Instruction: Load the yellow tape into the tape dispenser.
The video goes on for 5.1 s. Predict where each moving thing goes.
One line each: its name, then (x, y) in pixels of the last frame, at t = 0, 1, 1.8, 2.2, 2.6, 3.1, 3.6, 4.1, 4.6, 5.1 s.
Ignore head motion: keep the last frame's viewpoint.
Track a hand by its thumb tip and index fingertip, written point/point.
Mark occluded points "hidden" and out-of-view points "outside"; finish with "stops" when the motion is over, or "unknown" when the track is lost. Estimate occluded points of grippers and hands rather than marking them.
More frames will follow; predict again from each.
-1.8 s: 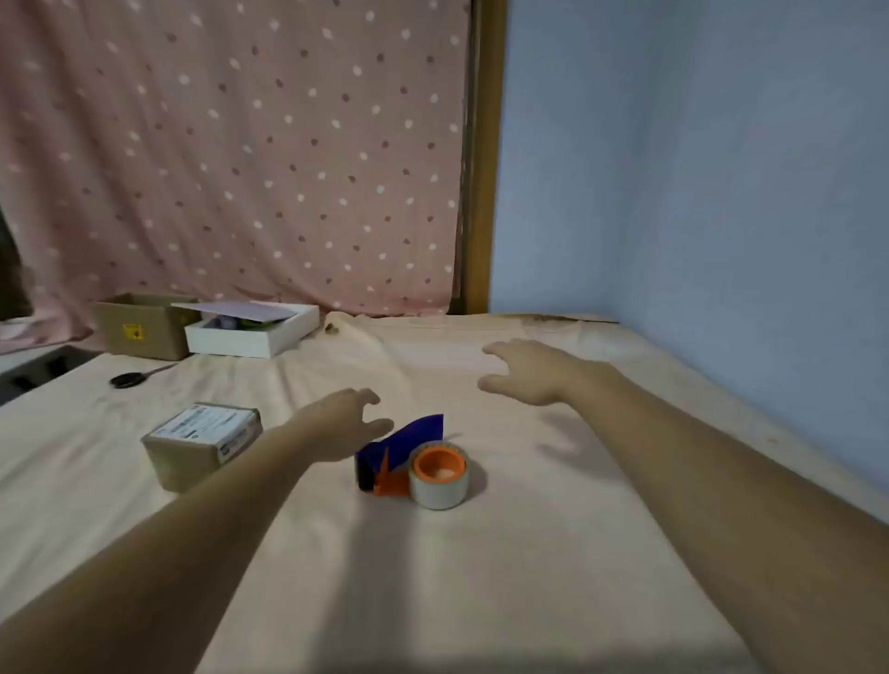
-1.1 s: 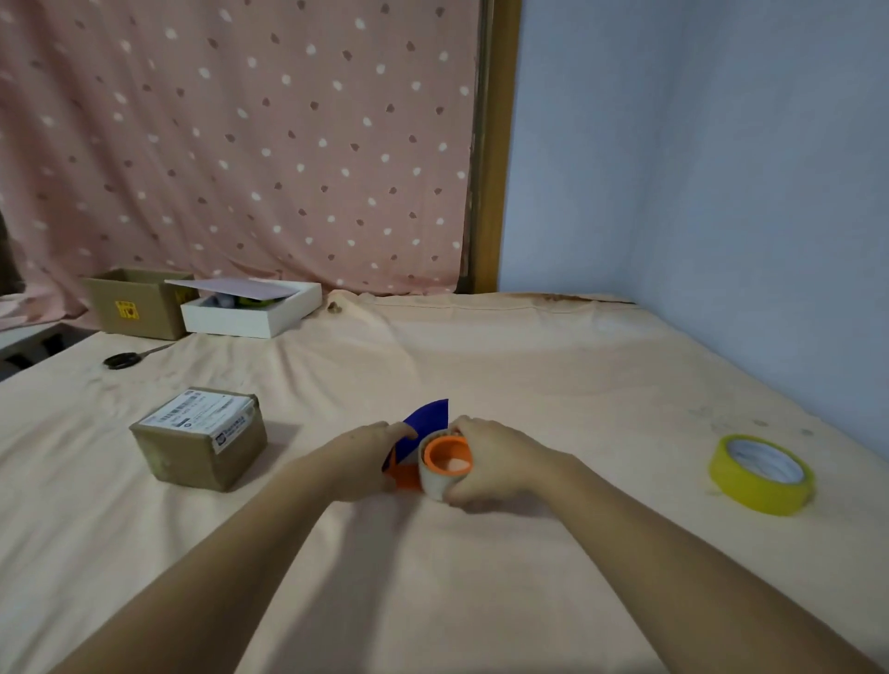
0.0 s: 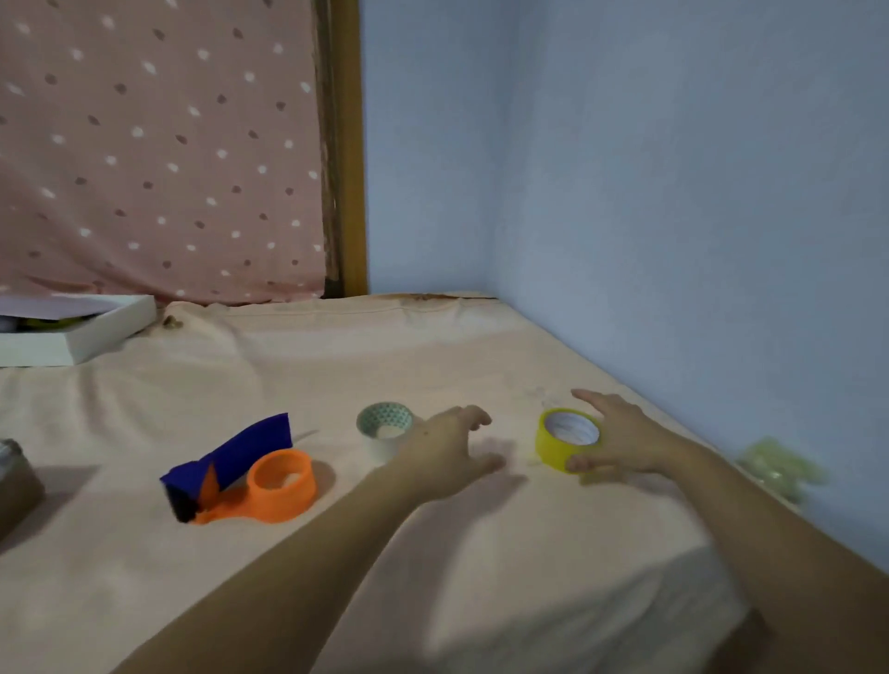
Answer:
blue and orange tape dispenser: (239, 475) (239, 475) (217, 472) (210, 475) (212, 476) (211, 475) (213, 473) (214, 473) (216, 475) (202, 479)
yellow tape roll: (569, 439) (398, 426) (239, 502) (242, 515) (250, 507) (243, 512) (245, 513) (235, 520) (244, 519) (244, 521)
left hand: (504, 461)/(486, 421) (346, 429)/(348, 437) (222, 508)/(220, 515) (173, 499)/(171, 460) (176, 506)/(193, 460) (177, 507)/(192, 460) (175, 501)/(192, 457) (174, 504)/(192, 460) (177, 501)/(192, 457) (203, 510)/(177, 473)
right hand: (563, 474)/(573, 397) (388, 452)/(411, 381) (232, 525)/(217, 474) (217, 505)/(223, 510) (226, 481)/(232, 489) (224, 488)/(232, 499) (211, 484)/(216, 497) (212, 495)/(237, 494) (225, 482)/(230, 497) (227, 488)/(239, 498)

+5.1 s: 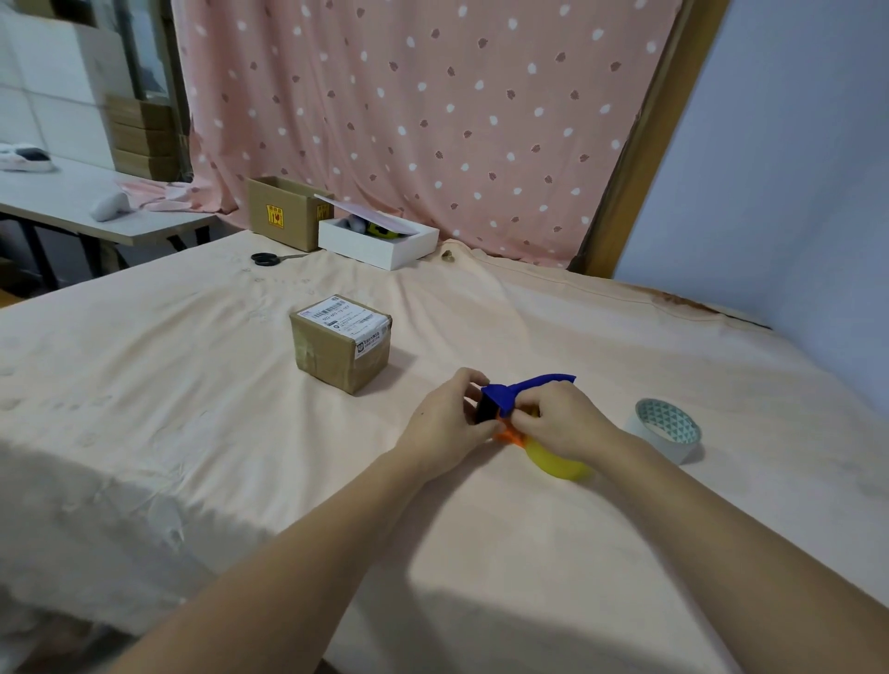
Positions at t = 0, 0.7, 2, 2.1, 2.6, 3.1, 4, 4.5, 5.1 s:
blue and orange tape dispenser: (507, 402) (508, 399) (507, 401) (508, 402) (508, 401) (513, 405) (517, 406) (531, 416) (557, 395)
yellow tape roll: (557, 457) (554, 455) (554, 454) (553, 454) (549, 453) (546, 435) (551, 423) (567, 435) (585, 425)
left hand: (504, 428)/(489, 388) (493, 416)/(492, 385) (477, 408)/(486, 378) (475, 410)/(487, 377) (495, 432)/(493, 378) (481, 414)/(489, 388) (446, 407)/(452, 409) (461, 407)/(463, 409) (478, 413)/(482, 410)
right hand: (518, 418)/(524, 430) (515, 417)/(527, 430) (496, 429)/(520, 425) (496, 420)/(522, 427) (506, 410)/(518, 429) (518, 444)/(528, 396) (548, 453)/(532, 379) (575, 470)/(544, 390) (585, 433)/(588, 379)

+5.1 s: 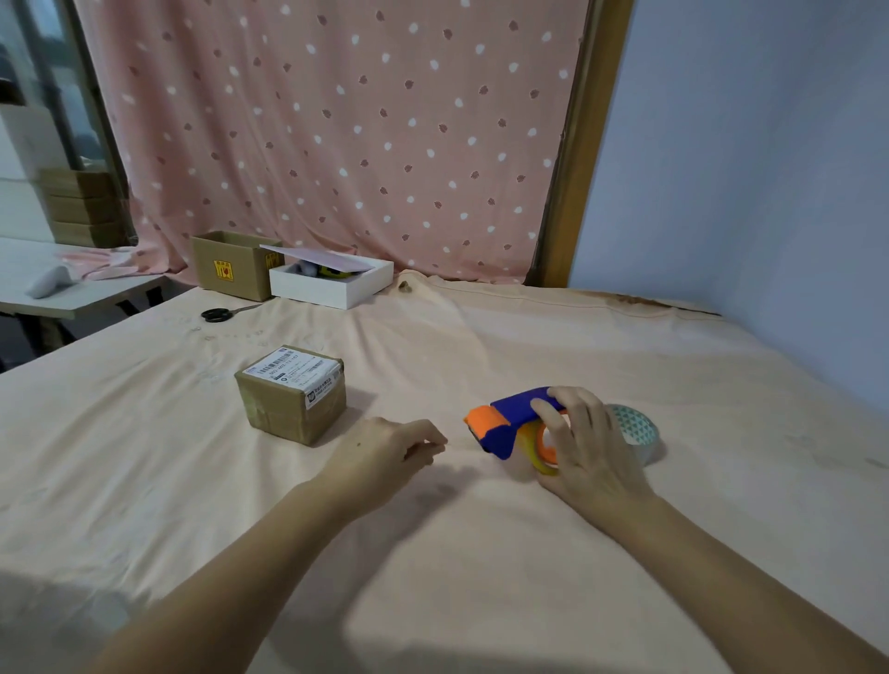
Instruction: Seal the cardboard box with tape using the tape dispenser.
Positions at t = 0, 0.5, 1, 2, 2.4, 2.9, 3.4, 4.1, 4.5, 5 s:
blue and orange tape dispenser: (514, 417) (503, 425) (445, 353) (499, 351) (515, 358) (532, 367) (528, 354) (529, 351) (531, 345) (534, 358)
yellow tape roll: (545, 443) (534, 451) (471, 386) (526, 380) (536, 391) (551, 405) (551, 390) (545, 388) (548, 382) (562, 397)
small cardboard box with shipping label: (292, 393) (292, 393) (278, 391) (441, 422) (473, 440) (480, 426) (480, 427) (478, 446) (493, 463) (493, 463)
left hand: (435, 448)/(439, 445) (422, 446)/(430, 445) (367, 375)/(349, 362) (424, 390)/(425, 379) (437, 383)/(441, 380) (482, 352)/(469, 331) (458, 344)/(447, 326) (447, 378)/(447, 369) (451, 379)/(445, 372) (444, 399)/(418, 384)
right hand: (547, 451)/(540, 398) (556, 469)/(520, 410) (492, 383)/(452, 334) (535, 420)/(519, 333) (522, 415)/(539, 340) (530, 431)/(560, 358) (549, 426)/(556, 335) (530, 414)/(555, 340) (541, 411)/(555, 335) (588, 408)/(548, 347)

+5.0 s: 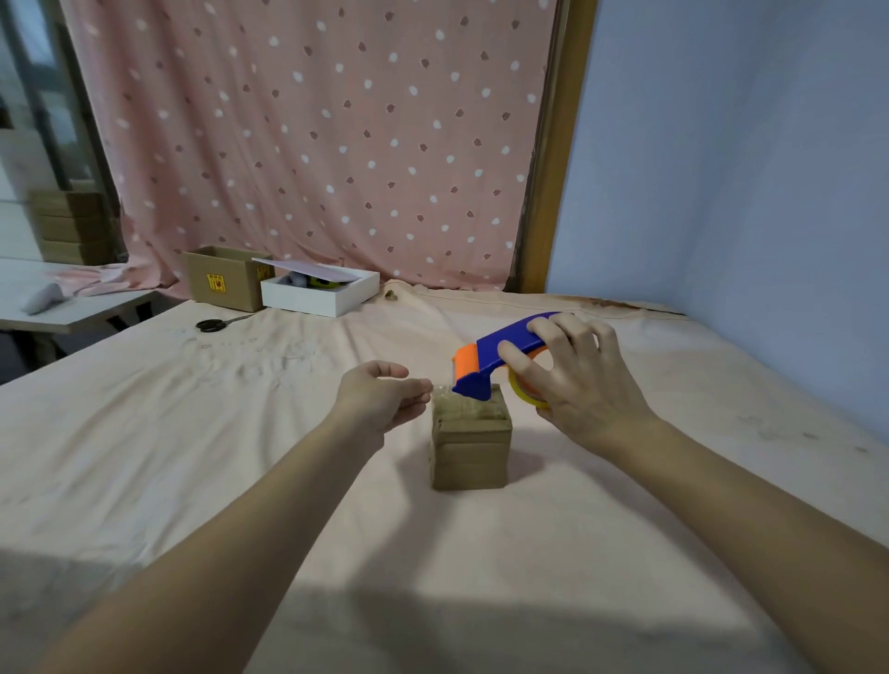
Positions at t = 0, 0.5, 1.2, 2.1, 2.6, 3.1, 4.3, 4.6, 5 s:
blue and orange tape dispenser: (506, 347) (496, 336) (495, 353) (492, 351) (506, 353) (513, 364) (519, 373) (525, 369) (534, 369)
yellow tape roll: (531, 381) (526, 368) (521, 380) (522, 377) (536, 377) (541, 389) (559, 393) (565, 392) (574, 390)
small cardboard box with shipping label: (471, 438) (471, 438) (471, 438) (471, 438) (471, 438) (486, 440) stops
left hand: (428, 385)/(405, 374) (418, 386)/(425, 376) (417, 407)/(419, 394) (425, 417)/(435, 416) (494, 426)/(439, 359) (494, 440)/(459, 373) (522, 430)/(476, 355) (499, 455)/(471, 382) (496, 456)/(471, 383)
right hand: (554, 390)/(516, 337) (550, 375)/(510, 318) (550, 389)/(502, 345) (548, 386)/(498, 343) (565, 385)/(516, 346) (565, 413)/(520, 358) (554, 368)/(524, 336) (562, 367)/(530, 336) (578, 369)/(540, 335)

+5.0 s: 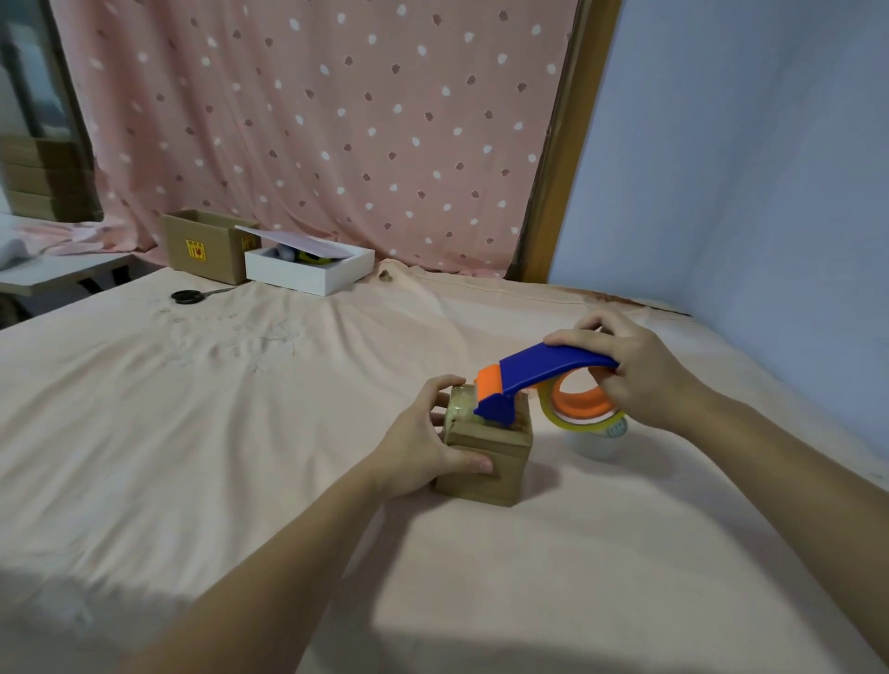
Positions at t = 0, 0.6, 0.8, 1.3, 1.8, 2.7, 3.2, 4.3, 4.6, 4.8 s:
blue and orange tape dispenser: (539, 372) (580, 390) (607, 400) (614, 412) (616, 425) (603, 399) (601, 415) (609, 435) (591, 427) (583, 435)
yellow tape roll: (582, 399) (617, 423) (644, 437) (651, 452) (655, 463) (651, 418) (644, 426) (634, 478) (617, 473) (611, 474)
small cardboard box with shipping label: (485, 447) (483, 445) (481, 442) (483, 443) (482, 443) (504, 455) (491, 445) (490, 451) (486, 444) (486, 419)
left hand: (491, 468)/(468, 383) (488, 470)/(463, 385) (486, 469)/(462, 384) (486, 471)/(466, 385) (483, 470)/(466, 385) (542, 502)/(535, 402) (519, 499)/(514, 392) (520, 491)/(507, 382) (514, 477)/(500, 374) (505, 431)/(468, 342)
right hand: (588, 375)/(548, 335) (625, 401)/(584, 357) (654, 414)/(611, 368) (654, 433)/(615, 380) (647, 446)/(612, 397) (639, 379)/(573, 376) (626, 399)/(567, 399) (628, 456)/(618, 406) (612, 452)/(604, 406) (601, 455)/(593, 415)

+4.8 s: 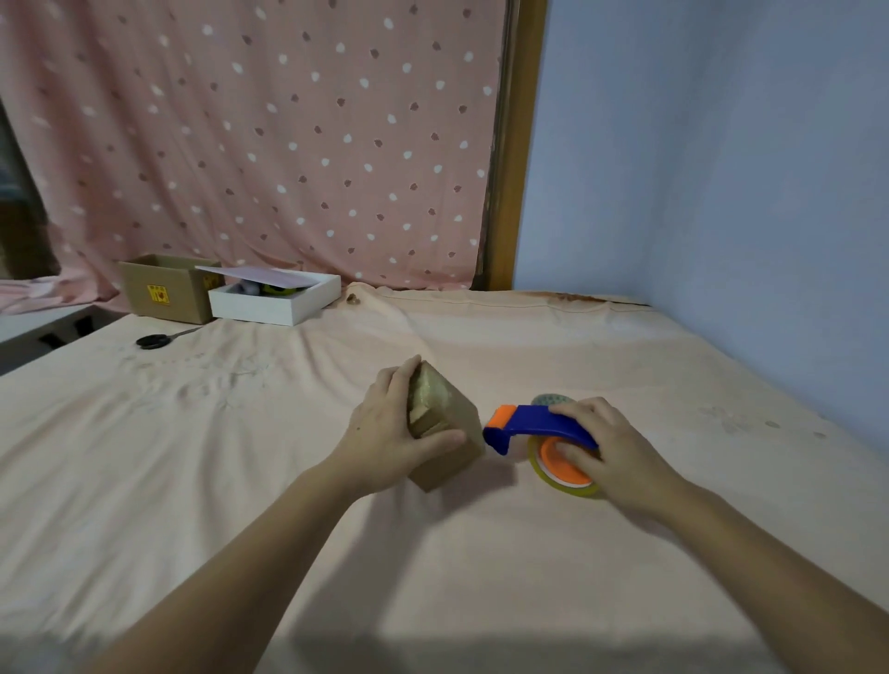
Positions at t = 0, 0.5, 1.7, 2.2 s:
small cardboard box with shipping label: (440, 424) (439, 437) (431, 428) (424, 437)
left hand: (463, 433)/(422, 353) (446, 453)/(419, 375) (431, 461)/(399, 361) (416, 452)/(415, 424)
right hand: (561, 446)/(549, 408) (554, 439)/(538, 407) (437, 439)/(452, 365) (440, 446)/(450, 411)

